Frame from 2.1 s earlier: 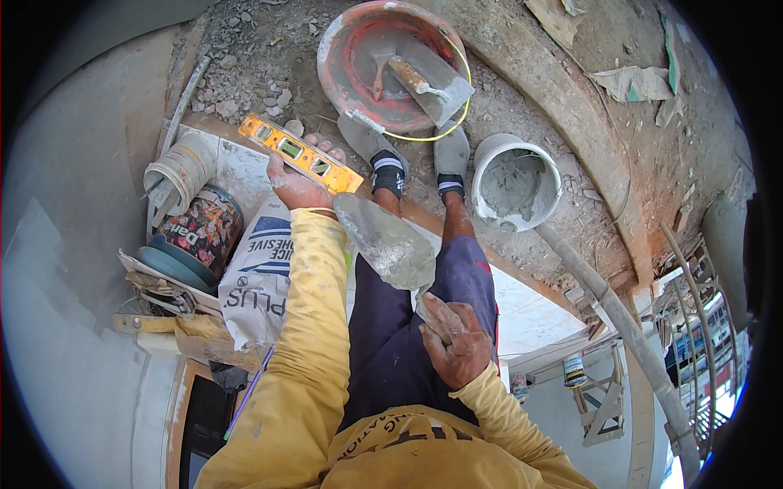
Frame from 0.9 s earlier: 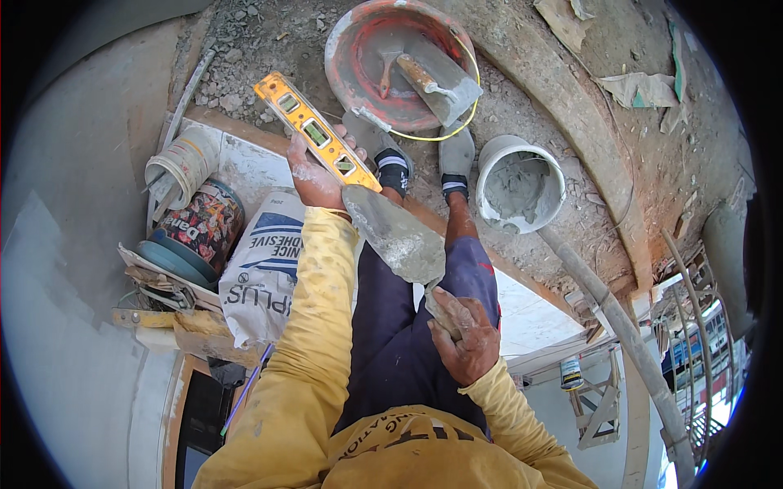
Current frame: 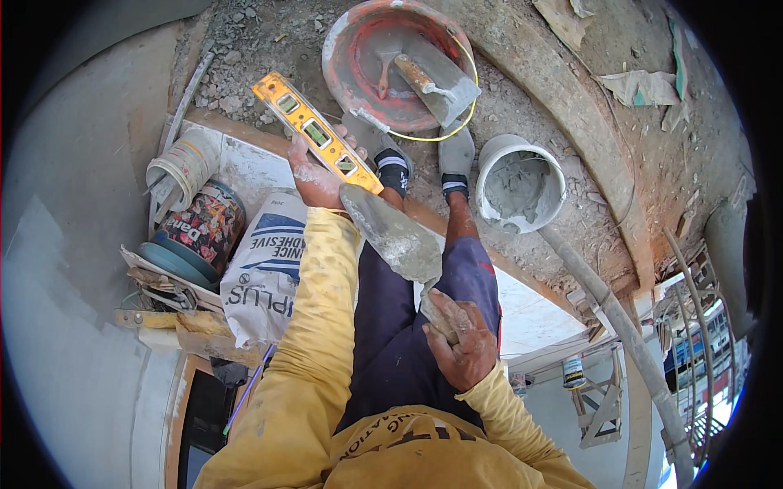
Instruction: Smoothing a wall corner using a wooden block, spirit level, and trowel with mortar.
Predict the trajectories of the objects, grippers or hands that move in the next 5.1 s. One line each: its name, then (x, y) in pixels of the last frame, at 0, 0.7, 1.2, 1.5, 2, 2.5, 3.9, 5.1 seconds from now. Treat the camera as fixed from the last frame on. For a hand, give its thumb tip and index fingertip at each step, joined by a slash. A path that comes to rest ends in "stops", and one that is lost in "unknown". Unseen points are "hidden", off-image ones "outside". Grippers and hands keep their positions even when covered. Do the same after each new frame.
yellow spirit level: (317, 134) (323, 136) (343, 135) (354, 136) (366, 150) (348, 124) (322, 117) (328, 147)
pointed mortar trowel: (400, 242) (410, 234) (412, 228) (410, 223) (441, 194) (430, 129) hidden (409, 108)
paintbrush with orange handle: (384, 65) (384, 65) (384, 65) (384, 65) (384, 65) (384, 65) (352, 71) (381, 66)
left hand: (293, 135)/(321, 120) (301, 136)/(327, 122) (322, 134)/(349, 128) (334, 135)/(360, 131) (349, 145)/(363, 138) (363, 141)/(356, 123) (300, 124)/(331, 122) (305, 156)/(338, 148)
right hand: (431, 331)/(434, 295) (442, 321)/(445, 284) (442, 319)/(446, 281) (441, 317)/(447, 279) (450, 293)/(463, 252) (440, 205)/(452, 169) (372, 99)/(373, 79) (415, 132)/(431, 116)

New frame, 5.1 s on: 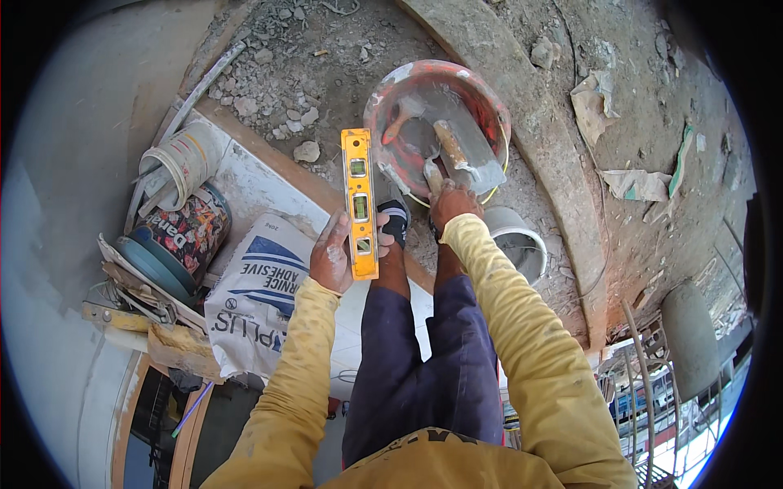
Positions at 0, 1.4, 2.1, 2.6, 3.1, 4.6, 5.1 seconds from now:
yellow spirit level: (360, 204) (377, 190) (373, 193) (367, 182) (366, 180) (375, 188) (375, 186)
pointed mortar trowel: (432, 169) (411, 243) (402, 241) (387, 239) (405, 229) (447, 229) (451, 228)
left hand: (338, 210)/(367, 205) (364, 210)/(368, 190) (357, 203)/(371, 188) (355, 198)/(367, 180) (360, 199)/(377, 183) (363, 203)/(363, 179) (361, 204)/(360, 180)
right hand: (432, 195)/(449, 181) (425, 316)/(440, 285) (413, 329)/(417, 304) (385, 329)/(405, 297) (404, 318)/(419, 286) (483, 311)/(495, 270) (491, 311)/(502, 267)

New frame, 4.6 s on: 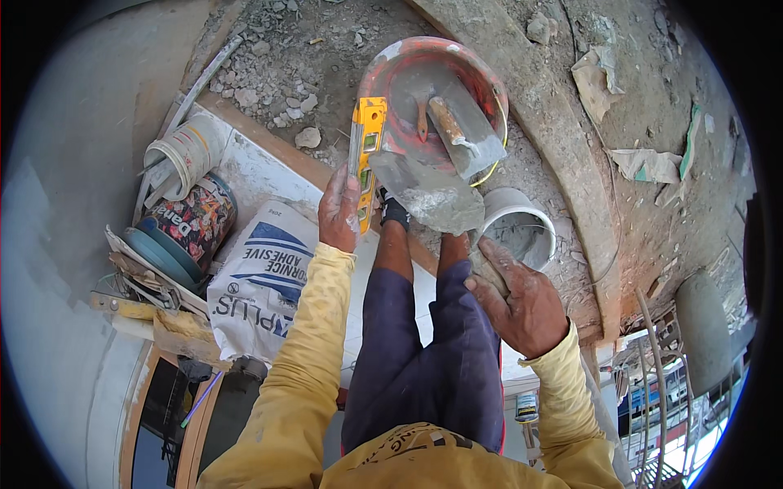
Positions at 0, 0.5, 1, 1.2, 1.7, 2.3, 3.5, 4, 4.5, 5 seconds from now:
yellow spirit level: (366, 165) (365, 163) (445, 211) (384, 166) (378, 178) (378, 174) (374, 174) (382, 185) (381, 187) (376, 185)
pointed mortar trowel: (437, 199) (439, 197) (366, 256) (431, 229) (445, 219) (442, 226) (442, 213) (435, 197) (425, 196) (419, 193)
left hand: (352, 179)/(355, 158) (350, 180)/(352, 159) (415, 217)/(419, 189) (358, 198)/(368, 185) (359, 194)/(369, 176) (364, 193)/(368, 173) (367, 191)/(367, 171) (370, 187)/(383, 180) (372, 186)/(378, 176) (367, 187)/(376, 174)
right hand: (478, 286)/(489, 242) (485, 285)/(496, 237) (453, 330)/(448, 275) (476, 338)/(484, 278) (483, 307)/(494, 263) (444, 320)/(458, 291) (468, 298)/(481, 259) (454, 282)/(471, 248) (437, 284)/(457, 251) (430, 279)/(450, 247)

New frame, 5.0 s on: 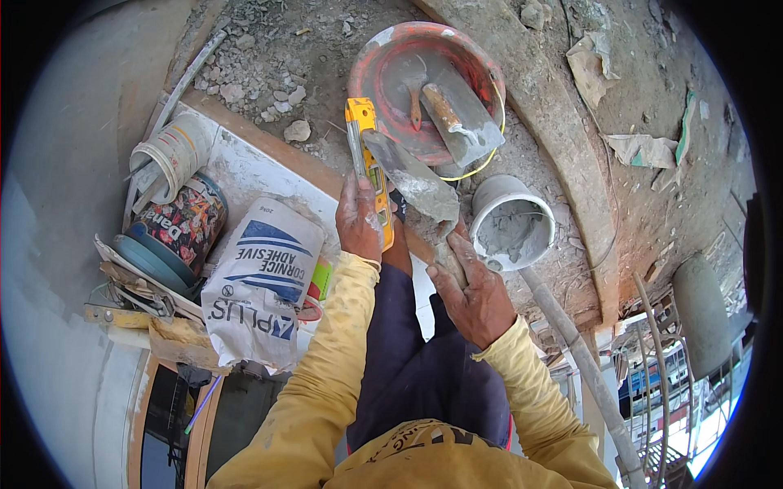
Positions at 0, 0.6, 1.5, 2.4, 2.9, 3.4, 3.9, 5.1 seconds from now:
yellow spirit level: (372, 176) (371, 179) (376, 192) (366, 188) (369, 191) (359, 183) (357, 168) (382, 184)
pointed mortar trowel: (418, 183) (426, 185) (413, 178) (414, 163) (416, 162) (410, 172) stops
left hand: (363, 179)/(371, 166) (355, 178)/(378, 179) (364, 193)/(378, 185) (354, 188)/(365, 177) (355, 190)/(367, 181) (368, 190)/(354, 167) (363, 194)/(346, 169) (397, 203)/(372, 185)
right hand: (434, 273)/(452, 239) (440, 268)/(458, 234) (423, 263)/(443, 229) (433, 251)/(449, 215) (434, 251)/(448, 220) (434, 257)/(450, 218) (455, 245)/(456, 196) (405, 208)/(400, 223)

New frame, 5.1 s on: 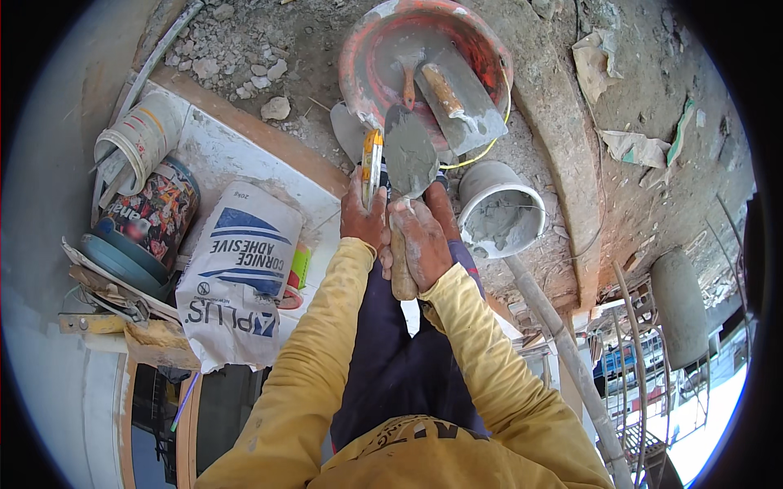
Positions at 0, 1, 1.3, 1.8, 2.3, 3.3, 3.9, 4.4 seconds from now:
yellow spirit level: (371, 169) (372, 168) (373, 170) (372, 166) (369, 167) (357, 200) (381, 224) (373, 232)
pointed mortar trowel: (410, 159) (422, 122) (431, 118) (416, 122) (406, 137) (373, 182) (375, 176) (412, 231)
left hand: (386, 190)/(358, 169) (369, 172)/(375, 174) (364, 171)/(378, 176) (376, 173)/(378, 176) (377, 179)/(373, 179) (319, 168)/(345, 153) (339, 183)/(356, 172) (320, 158)/(345, 164)
right hand: (402, 202)/(394, 215) (407, 196)/(393, 208) (407, 198)/(397, 208) (395, 204)/(390, 211) (390, 208)/(392, 216) (385, 283)/(404, 241) (374, 287)/(396, 256) (430, 318)/(445, 284)

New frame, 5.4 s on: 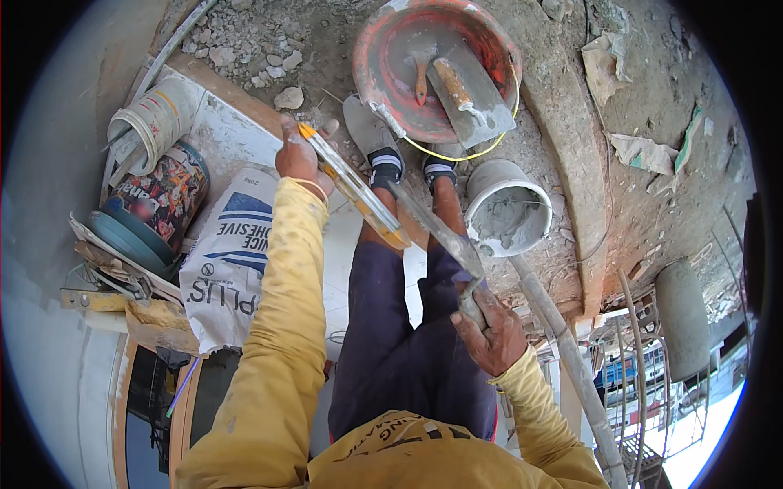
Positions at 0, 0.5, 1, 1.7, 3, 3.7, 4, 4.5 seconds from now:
yellow spirit level: (352, 185) (360, 191) (354, 208) (346, 189) (395, 156) (371, 143) (375, 147) (359, 150)
pointed mortar trowel: (447, 236) (441, 172) (485, 77) stops
paintbrush with orange handle: (421, 71) (421, 71) (421, 71) (403, 70) (432, 81) (407, 101) (424, 72) (391, 199)
left hand: (281, 121)/(317, 123) (301, 104)/(331, 124) (318, 120)/(352, 148) (335, 120)/(357, 143) (369, 92)/(388, 97) (349, 82)/(370, 91) (356, 81)/(387, 93) (355, 93)/(372, 105)
right hand: (458, 319)/(471, 291) (431, 262)/(446, 236) (471, 90)/(463, 95) (412, 90)/(422, 83) (444, 137)/(446, 98) (431, 156)/(426, 116) (441, 125)/(441, 93) (441, 216)/(422, 194)

